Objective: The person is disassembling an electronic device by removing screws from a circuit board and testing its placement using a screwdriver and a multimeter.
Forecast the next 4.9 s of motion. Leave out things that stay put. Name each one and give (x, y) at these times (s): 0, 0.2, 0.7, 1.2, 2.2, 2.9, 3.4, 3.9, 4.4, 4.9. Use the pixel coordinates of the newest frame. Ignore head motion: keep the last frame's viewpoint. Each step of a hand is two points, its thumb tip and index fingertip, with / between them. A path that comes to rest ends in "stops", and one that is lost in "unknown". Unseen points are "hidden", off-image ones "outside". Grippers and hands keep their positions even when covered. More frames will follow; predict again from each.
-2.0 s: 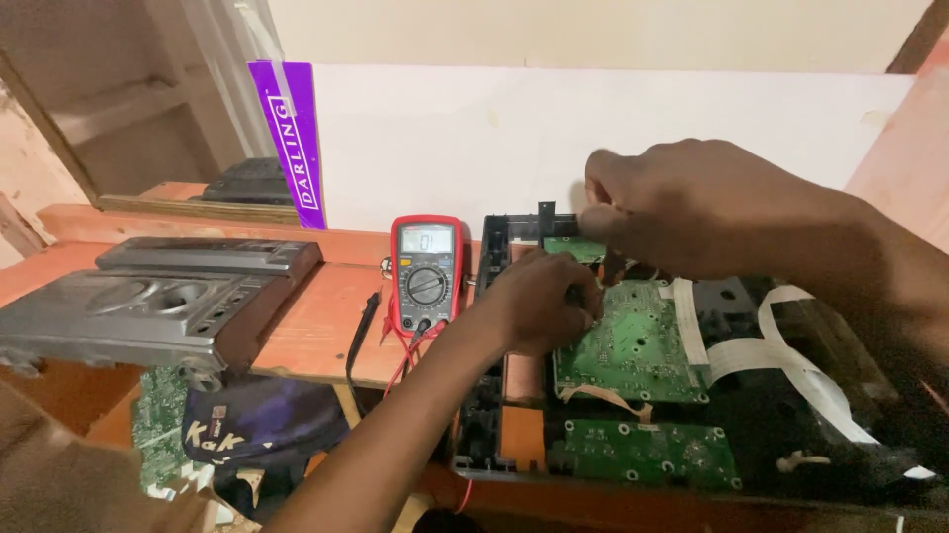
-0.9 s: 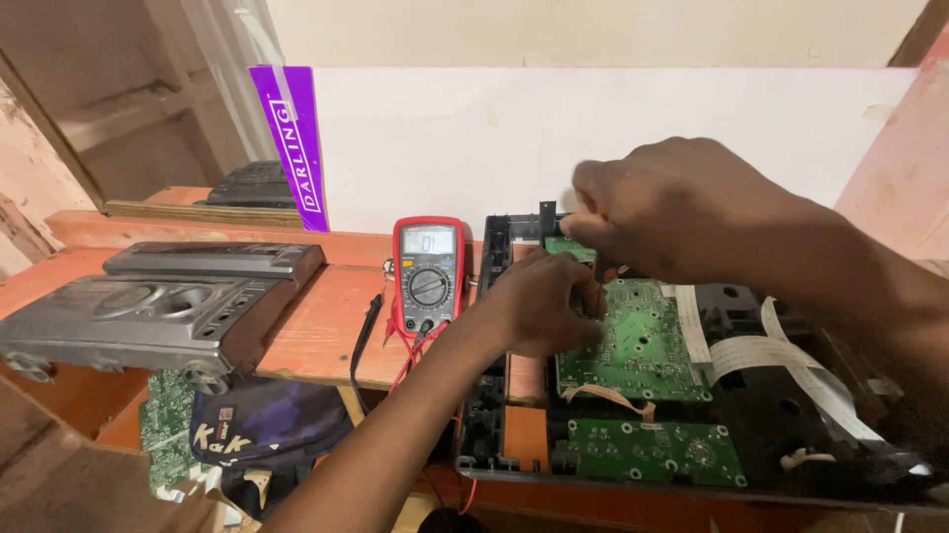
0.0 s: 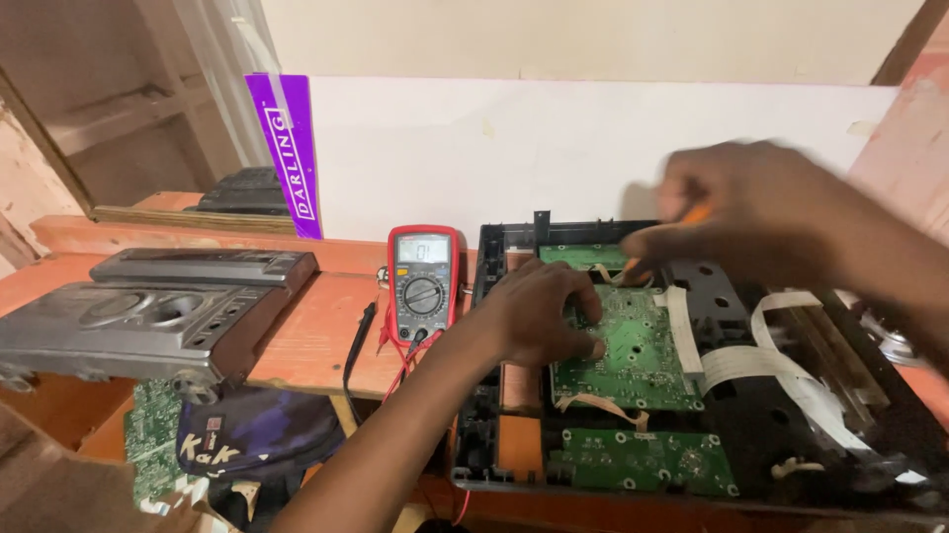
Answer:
orange and black screwdriver: (652, 255) (795, 197) outside (915, 315) (683, 260) (640, 264) (636, 270) (637, 270) (640, 253) (630, 262)
left hand: (599, 349)/(595, 325) (595, 350)/(590, 322) (616, 332)/(619, 334) (626, 285)/(619, 284) (599, 292)/(592, 272) (584, 270)/(592, 247) (576, 277)/(593, 246) (581, 285)/(594, 246) (575, 281)/(609, 267) (593, 276)/(587, 268)
right hand: (633, 249)/(683, 248) (798, 216)/(873, 200) (938, 301)/(908, 296) (899, 335)/(923, 328) (656, 289)/(653, 301) (629, 291)/(625, 268) (632, 297)/(618, 273) (633, 290)/(619, 272) (625, 290)/(624, 285) (616, 291)/(614, 280)

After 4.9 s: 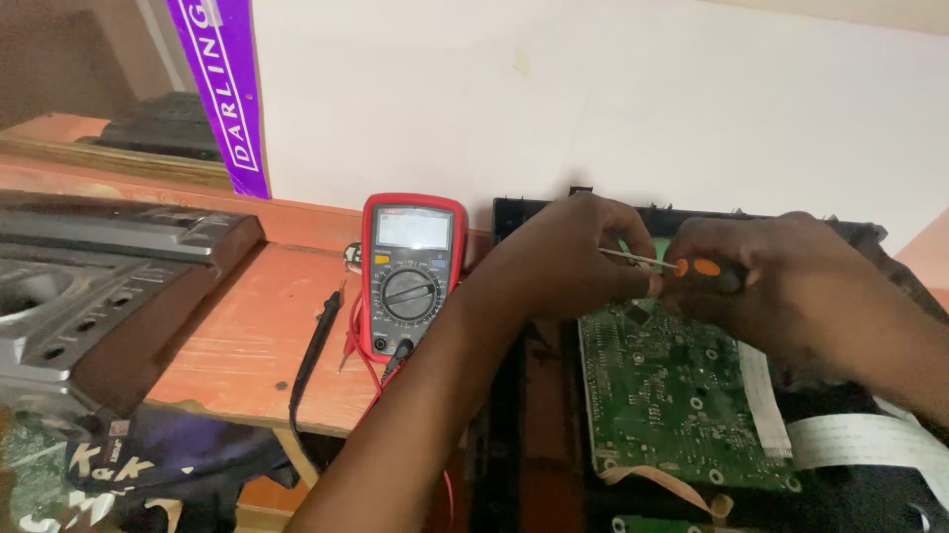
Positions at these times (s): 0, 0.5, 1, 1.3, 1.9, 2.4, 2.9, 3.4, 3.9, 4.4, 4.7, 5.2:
orange and black screwdriver: (697, 269) (700, 266) (721, 248) (791, 214) (777, 222) (766, 227) (771, 225) (771, 224) (772, 225) (759, 226) (726, 215) (744, 218)
left hand: (655, 288)/(642, 274) (650, 287)/(643, 274) (642, 304)/(635, 286) (639, 300)/(649, 296) (628, 289)/(671, 299) (640, 294)/(672, 303) (646, 297)/(670, 299) (646, 300)/(670, 300) (648, 299)/(668, 308) (648, 299)/(668, 308) (648, 299)/(672, 308) (648, 293)/(665, 313)
right hand: (673, 306)/(670, 290) (666, 292)/(669, 296) (708, 273)/(730, 248) (788, 234)/(818, 168) (757, 229)/(792, 174) (742, 231)/(780, 188) (752, 225)/(788, 184) (751, 232)/(785, 176) (753, 231)/(795, 178) (735, 220)/(764, 180) (742, 138)/(744, 166) (766, 135)/(774, 178)

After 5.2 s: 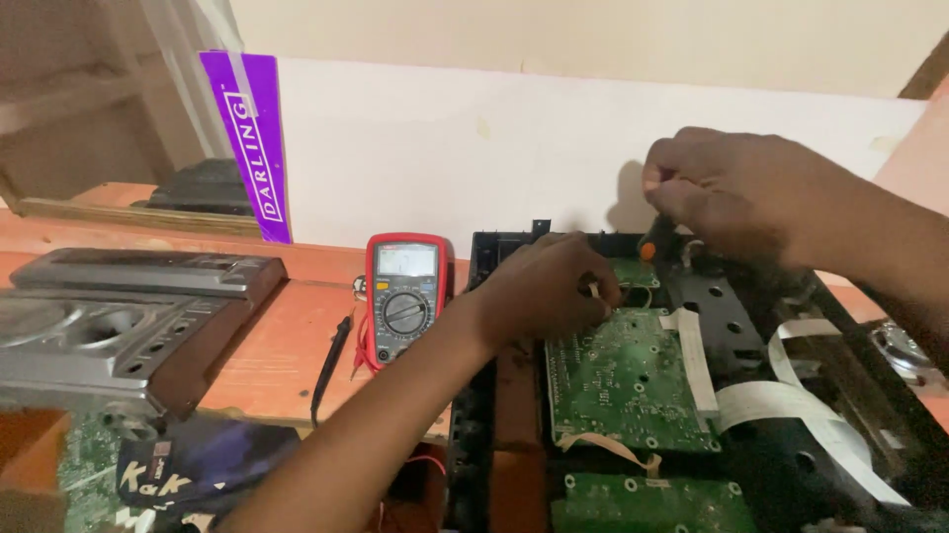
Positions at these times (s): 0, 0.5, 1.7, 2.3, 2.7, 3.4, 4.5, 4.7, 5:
orange and black screwdriver: (655, 240) (660, 239) (656, 247) (658, 248) (650, 248) (655, 252) hidden hidden (671, 219)
left hand: (596, 303)/(612, 318) (608, 275)/(605, 286) (609, 291)/(599, 302) (610, 295)/(601, 309) (609, 293)/(600, 308) (622, 292)/(631, 292) (669, 251)/(645, 256) (665, 250)/(648, 260) (684, 270)/(644, 274)
right hand: (659, 179)/(675, 209) (656, 187)/(674, 202) (638, 184)/(668, 204) (645, 188)/(682, 216) (637, 197)/(665, 217) (639, 205)/(668, 221) (645, 199)/(652, 216) (657, 197)/(662, 215) (636, 194)/(665, 222)

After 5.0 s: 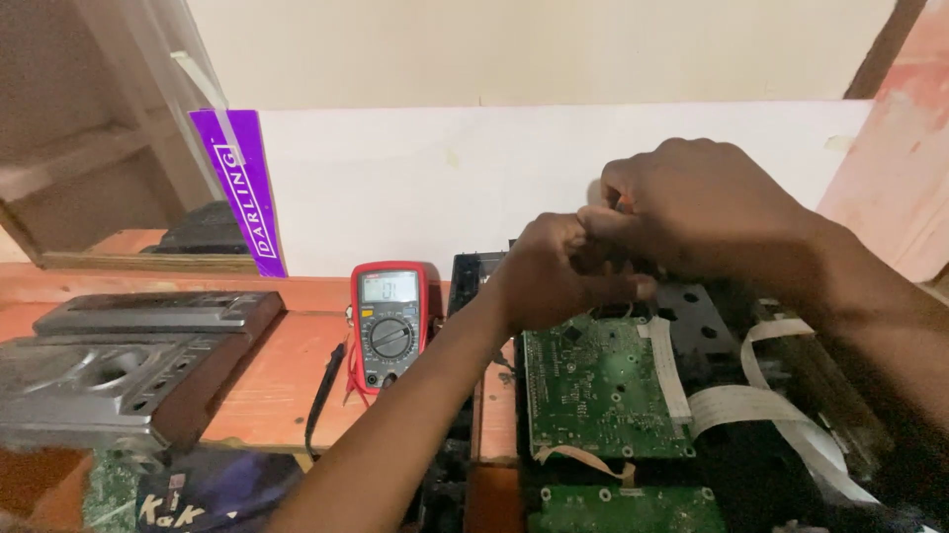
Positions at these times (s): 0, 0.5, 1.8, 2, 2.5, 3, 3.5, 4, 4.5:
orange and black screwdriver: (620, 237) hidden (603, 248) (600, 254) (599, 260) (602, 260) (609, 261) (600, 259) (638, 254)
left hand: (637, 285)/(601, 291) (618, 267)/(606, 271) (587, 292)/(590, 308) (593, 297)/(584, 307) (583, 297)/(589, 307) (574, 298)/(594, 309) (572, 298)/(606, 302) (578, 295)/(601, 305) (592, 302)/(612, 302)
right hand: (584, 216)/(616, 240) (585, 213)/(593, 230) (572, 216)/(607, 246) (566, 209)/(623, 244) (558, 206)/(623, 242) (585, 200)/(637, 235) (590, 212)/(619, 232) (586, 237)/(597, 237) (618, 234)/(639, 247)

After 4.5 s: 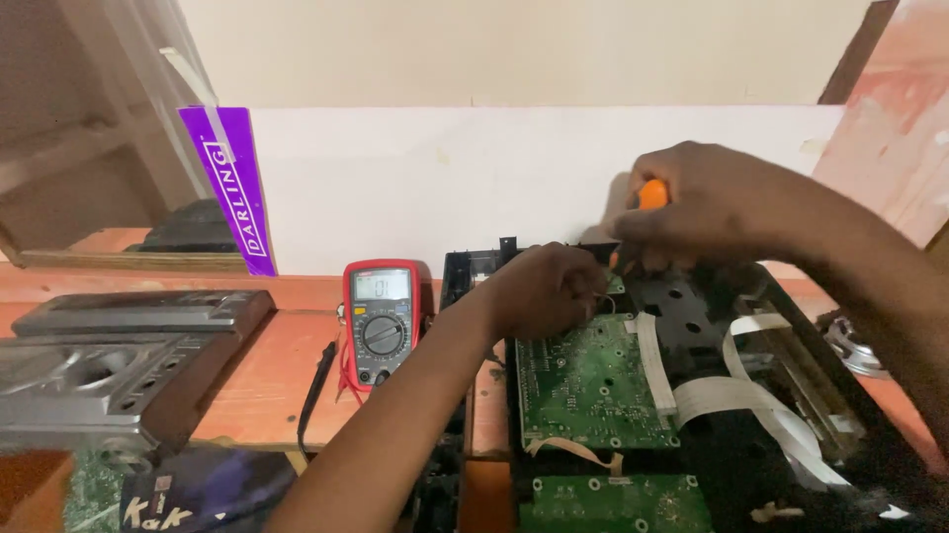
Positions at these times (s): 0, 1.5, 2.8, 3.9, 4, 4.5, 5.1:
orange and black screwdriver: (626, 249) (843, 326) (642, 373) (670, 417) (665, 421) (664, 424) (658, 412)
left hand: (582, 297)/(600, 297) (588, 311)/(608, 308) (572, 290)/(599, 308) (614, 382)/(603, 312) stops
right hand: (607, 229)/(627, 242) (845, 349)/(865, 341) (646, 407)/(620, 402) (686, 438)/(647, 401) (684, 439)/(653, 411) (677, 443)/(645, 406) (664, 434)/(633, 406)

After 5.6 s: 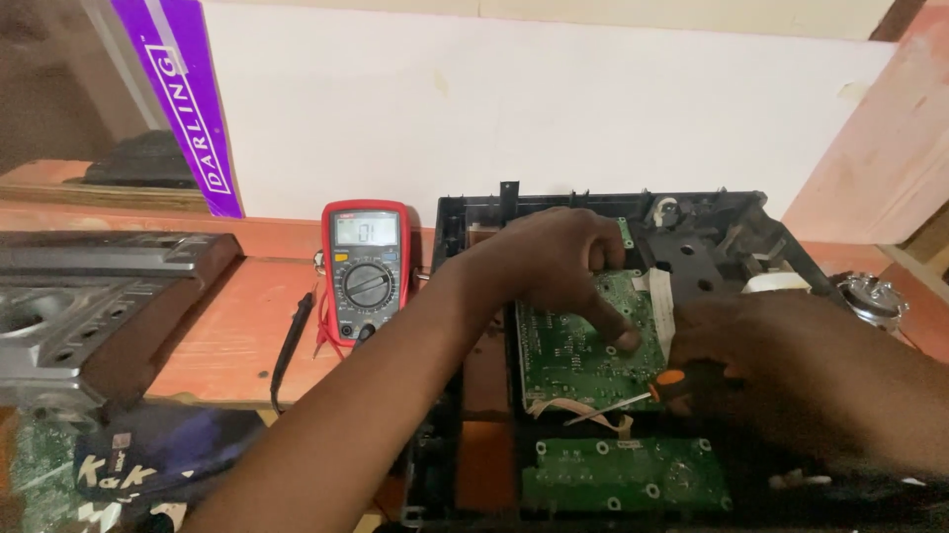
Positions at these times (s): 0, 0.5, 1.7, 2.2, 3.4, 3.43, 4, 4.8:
orange and black screwdriver: (670, 386) (686, 407) (671, 411) (734, 360) (808, 375) (805, 379) (785, 392) (772, 382)
left hand: (631, 345)/(616, 271) (629, 346)/(617, 271) (631, 344)/(619, 271) (637, 346)/(620, 272) (697, 423)/(691, 413) (693, 424)/(692, 415) (689, 427)/(693, 419) (685, 429)/(686, 418)
right hand: (674, 406)/(623, 355) (691, 413)/(635, 391) (721, 398)/(686, 409) (729, 392)/(719, 353) (820, 355)/(796, 380) (825, 374)/(798, 376) (790, 405)/(771, 389) (764, 400)/(770, 339)

